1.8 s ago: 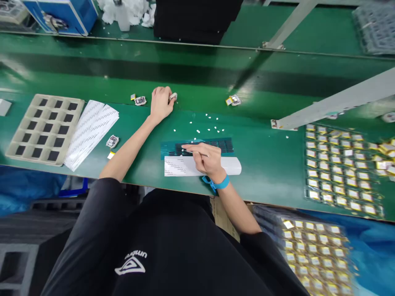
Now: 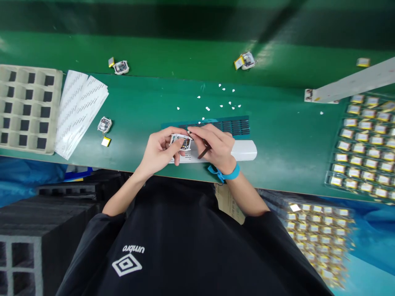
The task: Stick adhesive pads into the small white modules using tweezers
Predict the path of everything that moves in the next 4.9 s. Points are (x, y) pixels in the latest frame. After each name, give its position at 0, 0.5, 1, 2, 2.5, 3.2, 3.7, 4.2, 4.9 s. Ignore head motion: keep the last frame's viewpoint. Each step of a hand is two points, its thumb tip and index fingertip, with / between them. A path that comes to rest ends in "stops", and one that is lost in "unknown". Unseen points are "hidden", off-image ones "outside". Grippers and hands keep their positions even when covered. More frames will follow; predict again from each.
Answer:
metal tweezers: (204, 151) (204, 127) (183, 149) (192, 154) (191, 158) (197, 155) (199, 140) (221, 147) (218, 148)
small white module with yellow battery: (181, 142) (175, 143) (172, 143) (173, 150) (176, 145) (177, 146) (178, 147) (181, 153) (180, 155)
left hand: (189, 141)/(187, 138) (187, 140)/(182, 139) (182, 136)/(174, 134) (175, 141)/(175, 140) (177, 140)/(175, 140) (178, 142)/(175, 144) (186, 148)/(183, 142) (181, 154)/(187, 153) (180, 154)/(186, 153)
right hand: (190, 133)/(187, 131) (204, 119)/(195, 111) (183, 135)/(175, 132) (191, 139)/(180, 138) (190, 142)/(179, 138) (187, 142)/(177, 139) (178, 142)/(186, 146) (213, 141)/(203, 152) (207, 145)/(200, 150)

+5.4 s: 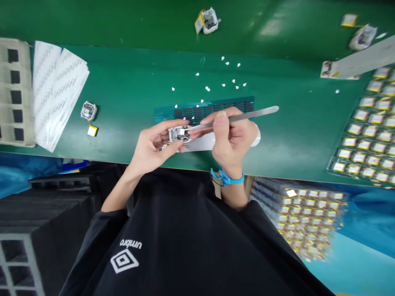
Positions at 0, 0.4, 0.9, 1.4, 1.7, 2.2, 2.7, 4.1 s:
metal tweezers: (233, 118) (221, 123) (220, 124) (220, 125) (218, 130) (194, 122) (201, 111) (183, 130)
small white module with yellow battery: (179, 134) (177, 137) (178, 137) (177, 137) (174, 138) (164, 131) (170, 133) (151, 113)
left hand: (189, 142)/(190, 126) (188, 147)/(188, 125) (188, 147)/(188, 127) (187, 147)/(189, 127) (176, 138)/(181, 129) (162, 132)/(169, 127) (167, 131)/(171, 130) (155, 113)/(148, 120)
right hand: (218, 113)/(203, 126) (203, 118)/(191, 131) (202, 120)/(190, 130) (202, 120)/(191, 132) (204, 124)/(190, 129) (179, 119)/(175, 123) (188, 112)/(179, 104) (169, 136)/(159, 134)

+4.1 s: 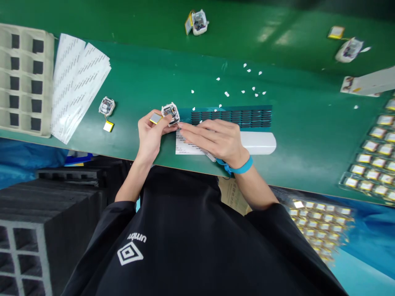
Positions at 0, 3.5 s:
metal tweezers: (201, 133) (193, 137)
small white module with yellow battery: (170, 113) (179, 111)
left hand: (175, 114)/(165, 120) (183, 126)/(171, 107)
right hand: (186, 138)/(176, 135) (189, 125)/(171, 123)

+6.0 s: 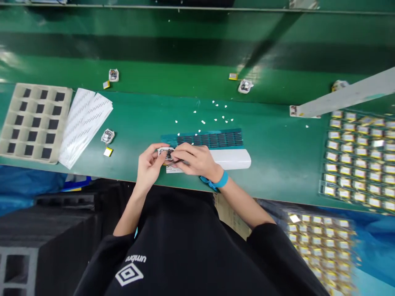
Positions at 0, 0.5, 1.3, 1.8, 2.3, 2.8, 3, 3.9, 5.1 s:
metal tweezers: (181, 160) (181, 157) (186, 161) (188, 163) (187, 163) (185, 162) (185, 162) (175, 160) (168, 177)
small white module with yellow battery: (166, 154) (167, 154) (169, 159) (171, 160) (169, 161) (168, 161) (168, 161) (164, 158) (153, 171)
left hand: (171, 149)/(169, 146) (168, 148)/(169, 144) (174, 156)/(173, 154) (175, 156)/(176, 155) (174, 157)/(174, 156) (170, 157)/(173, 156) (170, 158)/(173, 156) (169, 155)/(168, 152) (160, 167)/(161, 168)
right hand: (176, 157)/(172, 157) (174, 153)/(169, 151) (183, 150)/(172, 150) (177, 155)/(172, 152) (179, 155)/(171, 153) (177, 156)/(169, 154) (176, 155)/(170, 153) (175, 152)/(165, 148) (169, 167)/(159, 166)

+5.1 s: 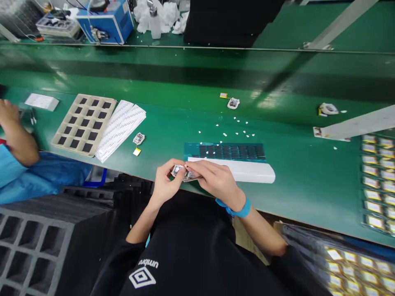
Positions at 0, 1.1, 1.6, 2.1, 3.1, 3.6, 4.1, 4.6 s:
metal tweezers: (195, 178) (193, 176) (193, 177) (191, 177) (198, 171) (197, 174) (207, 155) (235, 168)
small white module with yellow battery: (180, 171) (180, 173) (179, 172) (180, 172) (186, 167) (185, 167) (194, 169) (196, 170)
left hand: (189, 168)/(188, 170) (185, 168)/(184, 170) (183, 167)/(183, 168) (184, 168)/(184, 167) (190, 164)/(185, 162) (188, 161)/(181, 166) (198, 170)/(195, 164) (200, 170)/(202, 169)
right hand: (197, 168)/(187, 167) (190, 167)/(183, 167) (190, 169)/(180, 165) (194, 167)/(183, 166) (198, 160)/(192, 160) (194, 165)/(183, 163) (196, 160)/(197, 167) (230, 162)/(225, 175)

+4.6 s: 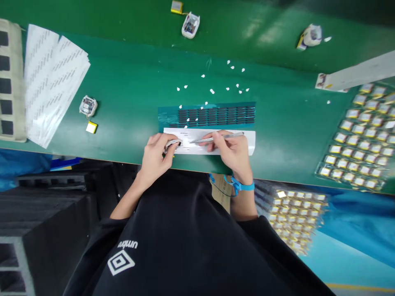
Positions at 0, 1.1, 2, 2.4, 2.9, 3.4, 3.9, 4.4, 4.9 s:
metal tweezers: (217, 138) (232, 128) (218, 127) (207, 127) (199, 123) (199, 128) (215, 105) (182, 134) (181, 139)
small white module with yellow battery: (172, 144) (182, 146) (180, 146) (167, 141) (169, 137) (172, 132) (172, 147) (146, 120) (150, 121)
left hand: (177, 143)/(179, 142) (189, 152)/(191, 136) (185, 150)/(189, 135) (166, 141)/(174, 137) (168, 137)/(174, 132) (169, 133)/(176, 132) (169, 140)/(177, 138) (149, 120)/(141, 124) (153, 122)/(142, 130)
right hand: (211, 132)/(205, 146) (228, 123)/(205, 132) (207, 124)/(194, 136) (193, 129)/(185, 129) (194, 124)/(185, 128) (187, 129)/(179, 127) (204, 103)/(193, 97) (182, 138)/(169, 135) (178, 143)/(161, 145)

